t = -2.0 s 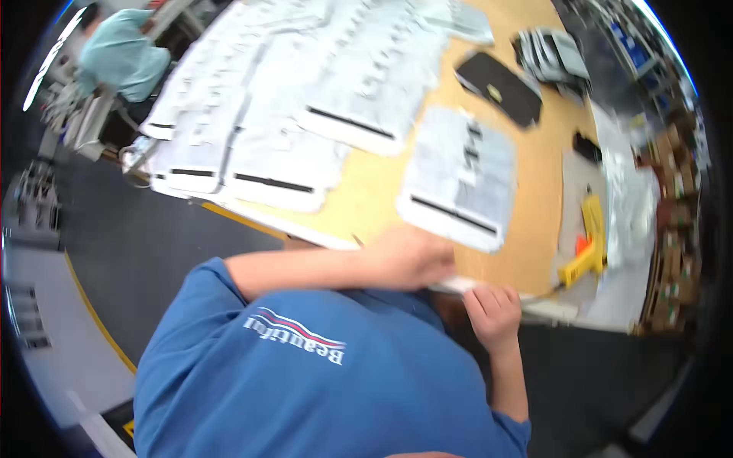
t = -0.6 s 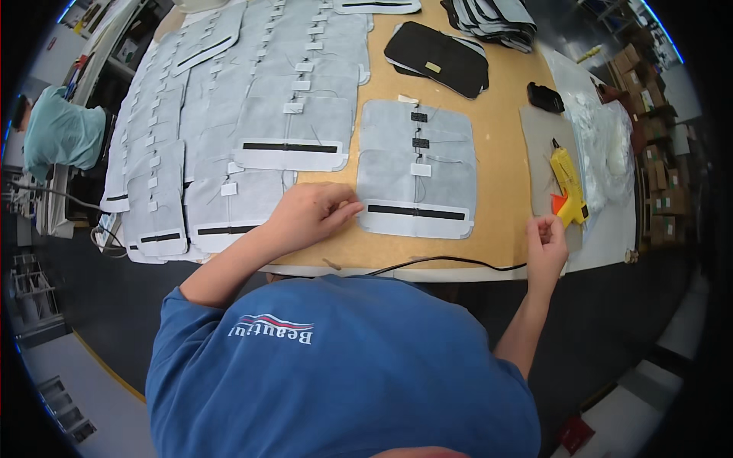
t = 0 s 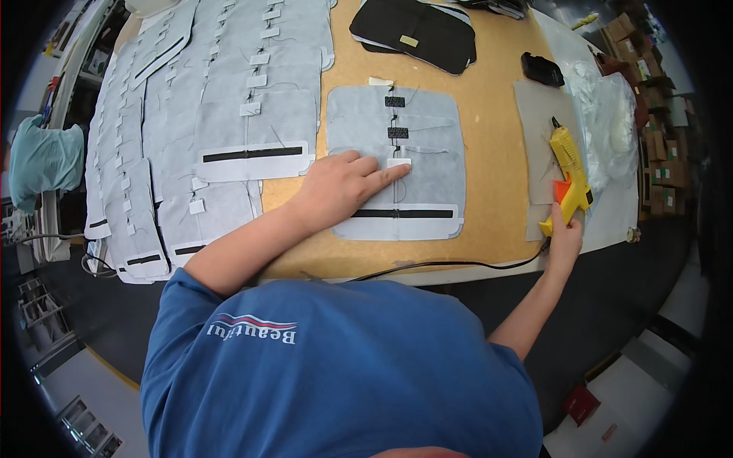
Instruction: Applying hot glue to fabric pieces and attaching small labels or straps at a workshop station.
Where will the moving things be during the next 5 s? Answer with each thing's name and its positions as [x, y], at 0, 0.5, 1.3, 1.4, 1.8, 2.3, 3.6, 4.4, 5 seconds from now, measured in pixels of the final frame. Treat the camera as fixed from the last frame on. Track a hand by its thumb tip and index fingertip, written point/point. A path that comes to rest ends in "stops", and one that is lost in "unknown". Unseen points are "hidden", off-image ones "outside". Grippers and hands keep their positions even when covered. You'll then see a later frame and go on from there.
yellow hot glue gun: [570, 175] [589, 179] [596, 183] [616, 201] [621, 230] [604, 243] [617, 238] [522, 187] [479, 175]
stained gray mat sheet: [539, 135] [539, 135] [539, 135] [539, 135] [539, 135] [555, 136] [545, 127] stops
left hand: [373, 183]/[407, 165] [370, 181]/[407, 168] [382, 180]/[404, 160] [388, 185]/[404, 165] [415, 170]/[415, 164] [505, 120]/[540, 117] [495, 154]/[509, 138] [363, 268]/[381, 251] [345, 196]/[349, 161]
right hand: [555, 203]/[561, 219] [564, 207]/[573, 206] [569, 212]/[573, 204] [576, 222]/[582, 210] [591, 255]/[595, 219] [579, 258]/[586, 232] [581, 278]/[592, 228] [535, 234]/[512, 204] [479, 220]/[480, 181]

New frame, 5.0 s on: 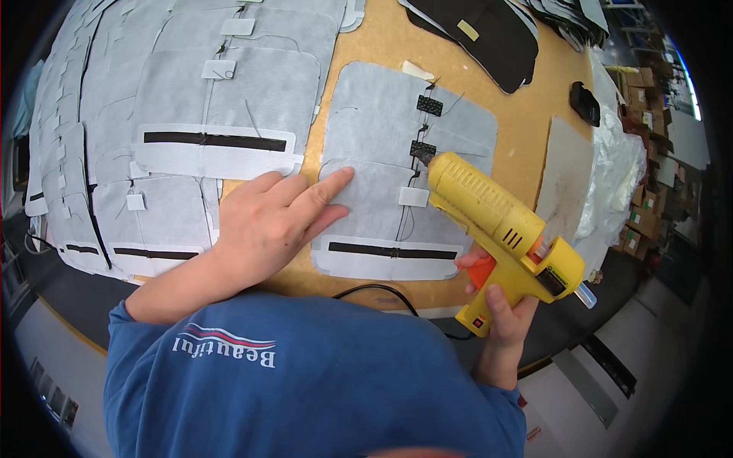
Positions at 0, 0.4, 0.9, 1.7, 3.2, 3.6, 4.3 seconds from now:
right hand: [489, 288]/[498, 235] [487, 285]/[500, 235] [487, 282]/[499, 228] [500, 277]/[504, 231] [494, 284]/[494, 241] [493, 284]/[492, 241] [499, 275]/[494, 236]

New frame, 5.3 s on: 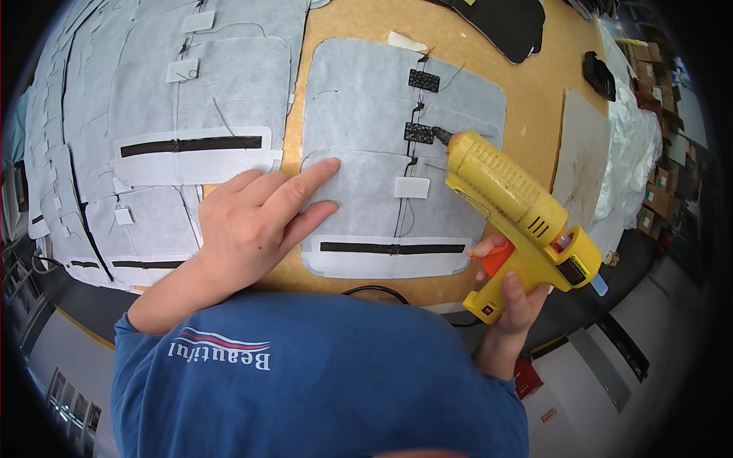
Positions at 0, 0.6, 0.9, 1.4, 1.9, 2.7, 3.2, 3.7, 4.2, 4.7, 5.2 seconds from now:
yellow hot glue gun: [523, 220] [508, 226] [518, 229] [579, 230] [576, 235] [579, 241] stops
small white rectangular label: hidden hidden hidden hidden [279, 304] [364, 269] [414, 267] [423, 184] [419, 129] stops
small white rectangular label: hidden hidden hidden [265, 225] [312, 265] [371, 233] [357, 246] hidden hidden hidden hidden
right hand: [512, 274]/[509, 224] [498, 283]/[495, 232] [506, 282]/[508, 231] [575, 266]/[563, 229] [573, 261]/[559, 244] [374, 274]/[372, 271] [414, 272]/[431, 267] [431, 196]/[442, 199] [430, 134]/[439, 146] [449, 142]/[461, 136] [422, 188]/[436, 142]

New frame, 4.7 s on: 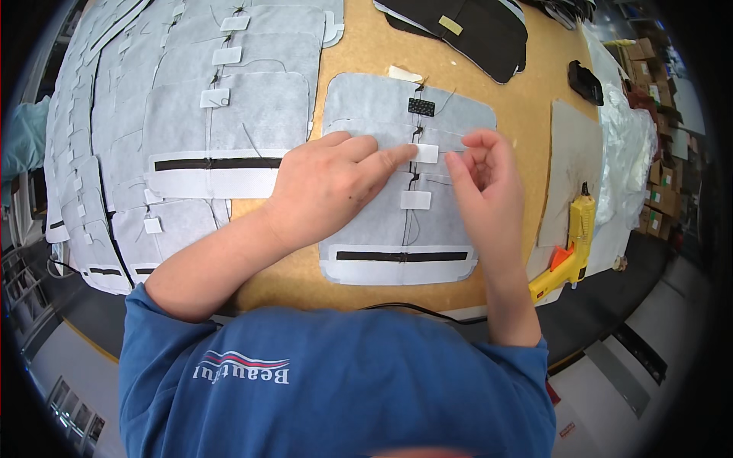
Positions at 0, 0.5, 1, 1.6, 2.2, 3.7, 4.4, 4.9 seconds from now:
yellow hot glue gun: [577, 243] [577, 243] [577, 243] [577, 243] [577, 243] [596, 264] [562, 198] [521, 170]
left hand: [384, 168]/[416, 148] [373, 178]/[420, 156] [370, 174]/[410, 152] [371, 172]/[412, 153] [382, 165]/[404, 138] [393, 164]/[410, 131] [348, 143]/[357, 125] [340, 149]/[348, 118]
right hand: [447, 159]/[457, 153] [426, 202]/[435, 160] [423, 200]/[427, 162] [422, 196]/[437, 148] [551, 215]/[566, 208] [561, 271]/[569, 260] [542, 253]/[538, 194] [513, 239]/[508, 189]

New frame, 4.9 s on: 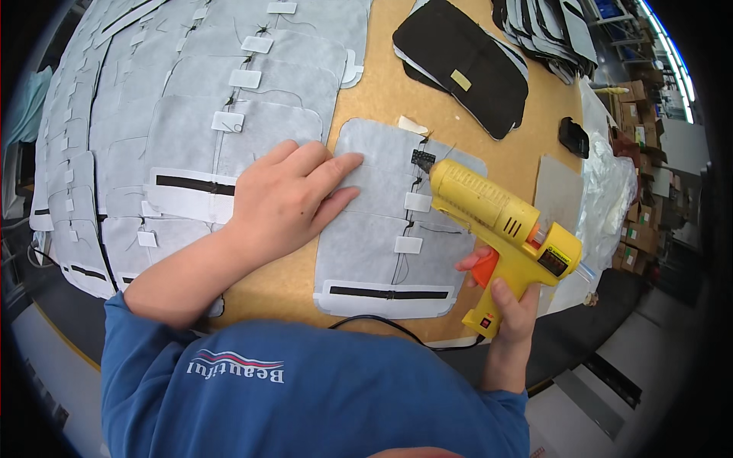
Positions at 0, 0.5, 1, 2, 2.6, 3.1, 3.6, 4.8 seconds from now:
right hand: [492, 283]/[491, 238] [497, 279]/[488, 241] [495, 274]/[487, 235] [499, 272]/[489, 237] [503, 275]/[492, 242] [500, 283]/[487, 252] [497, 281]/[486, 248] [499, 274]/[490, 242]

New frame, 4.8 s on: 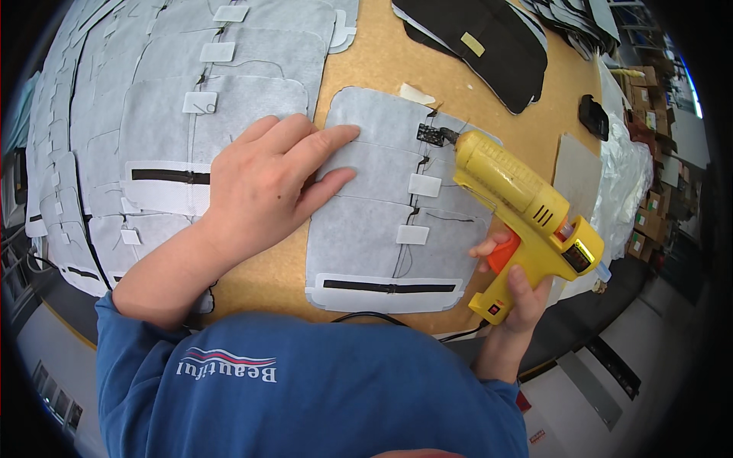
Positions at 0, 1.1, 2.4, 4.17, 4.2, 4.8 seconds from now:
yellow hot glue gun: [529, 211] [517, 215] [525, 224] [565, 252] [565, 253] [575, 307]
small white rectangular label: hidden hidden hidden [318, 261] [324, 268] [392, 336]
right hand: [513, 269]/[504, 229] [506, 276]/[500, 224] [509, 281]/[502, 239] [560, 283]/[550, 269] [557, 286]/[547, 274] [400, 330]/[420, 332]

